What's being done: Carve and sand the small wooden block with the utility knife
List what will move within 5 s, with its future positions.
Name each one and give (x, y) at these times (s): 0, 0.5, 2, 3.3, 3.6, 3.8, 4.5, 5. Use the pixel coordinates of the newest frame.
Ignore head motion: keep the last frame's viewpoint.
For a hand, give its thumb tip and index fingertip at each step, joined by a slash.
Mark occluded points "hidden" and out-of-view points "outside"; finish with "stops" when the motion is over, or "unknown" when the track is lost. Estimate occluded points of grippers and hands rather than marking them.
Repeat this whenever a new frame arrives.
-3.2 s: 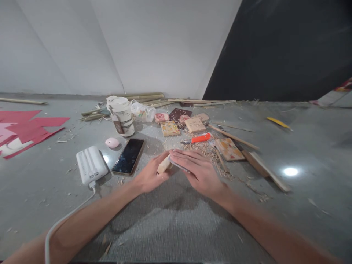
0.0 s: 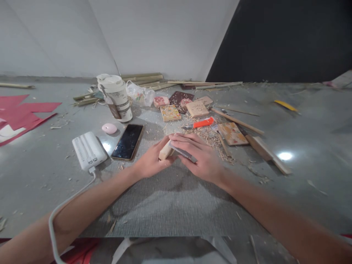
small pale wooden block: (167, 150) (171, 150) (171, 148) (171, 156) (171, 151) (170, 150) (167, 149) (169, 147)
folded piece of sandpaper: (182, 152) (175, 155) (169, 156) (176, 145) (175, 151) (170, 152) (173, 144) (163, 167)
left hand: (175, 158)/(180, 141) (174, 162)/(183, 143) (174, 161)/(181, 148) (176, 166)/(182, 151) (176, 163)/(183, 145) (175, 160)/(181, 144) (174, 159)/(179, 147) unknown
right hand: (181, 153)/(169, 143) (181, 159)/(166, 153) (181, 158)/(163, 148) (186, 150)/(169, 139) (186, 158)/(169, 149) (182, 159)/(164, 151) (182, 155)/(167, 144) (178, 168)/(161, 162)

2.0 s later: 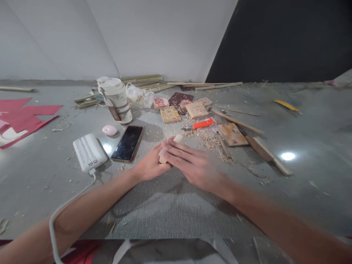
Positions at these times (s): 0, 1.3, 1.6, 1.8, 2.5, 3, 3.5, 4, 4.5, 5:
small pale wooden block: (170, 150) (171, 158) (171, 153) (169, 151) (166, 150) (168, 148) (170, 146) (168, 152) (169, 151) (175, 147)
folded piece of sandpaper: (168, 157) (175, 146) (174, 152) (168, 153) (172, 145) (162, 168) (167, 164) (175, 148) (175, 142) (168, 164)
right hand: (180, 159)/(161, 149) (185, 152)/(168, 140) (184, 159)/(167, 150) (181, 160)/(163, 153) (181, 156)/(165, 145) (176, 170)/(160, 163) (180, 167)/(165, 163) (184, 158)/(168, 150) (184, 155)/(167, 145) (179, 164)/(161, 162)

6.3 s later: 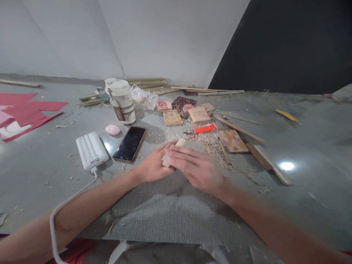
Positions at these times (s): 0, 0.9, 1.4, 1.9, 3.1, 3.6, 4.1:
folded piece of sandpaper: (171, 161) (173, 152) (173, 158) (175, 159) stops
left hand: (178, 165)/(184, 150) (176, 166)/(183, 153) (176, 166)/(185, 153) (176, 166)/(185, 154) (176, 166)/(184, 158) stops
right hand: (182, 163)/(166, 158) (185, 158)/(169, 151) (183, 162)/(167, 156) stops

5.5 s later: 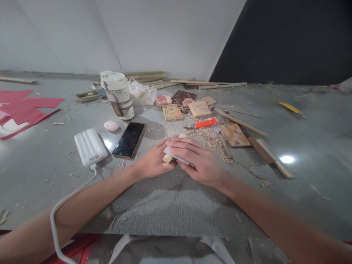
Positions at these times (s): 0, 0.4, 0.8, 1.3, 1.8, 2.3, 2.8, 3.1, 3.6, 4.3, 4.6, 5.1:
folded piece of sandpaper: (178, 156) (178, 156) (178, 156) (178, 157) (178, 157) (179, 150) (181, 146) (176, 154) (178, 148) (170, 157) (179, 139) (174, 147)
right hand: (180, 158)/(167, 153) (180, 159)/(166, 153) (178, 159)/(166, 153) (175, 163)/(166, 155) (174, 164)/(167, 155) (186, 153)/(170, 147) (188, 151)/(172, 144) (186, 155)/(169, 149) (188, 151)/(171, 144) (181, 159)/(167, 150) (190, 148)/(174, 139) (185, 154)/(170, 143)

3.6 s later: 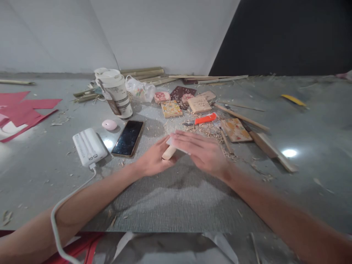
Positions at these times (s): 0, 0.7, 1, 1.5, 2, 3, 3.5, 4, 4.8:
small pale wooden block: (171, 150) (174, 147) (171, 146) (170, 149) (176, 143) (169, 147) stops
folded piece of sandpaper: (177, 145) (169, 155) (178, 136) (173, 145) (166, 158) (177, 143) (174, 148) (169, 145) (170, 145)
right hand: (187, 148)/(170, 141) (180, 156)/(165, 148) (189, 145)/(172, 136) (184, 151)/(168, 141) (179, 159)/(161, 152) (185, 149)/(169, 141) (185, 150)/(168, 142) (169, 174)/(163, 146) (173, 162)/(162, 147)

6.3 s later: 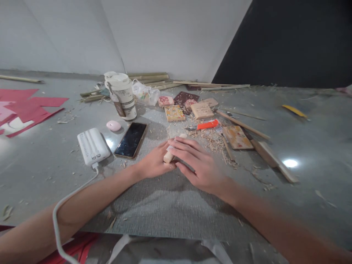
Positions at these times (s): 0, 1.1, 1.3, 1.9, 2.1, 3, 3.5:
right hand: (179, 161)/(166, 152) (183, 159)/(168, 152) (186, 157)/(169, 151) (187, 155)/(171, 148) (182, 161)/(165, 156) (188, 155)/(170, 149) (183, 161)/(165, 156)

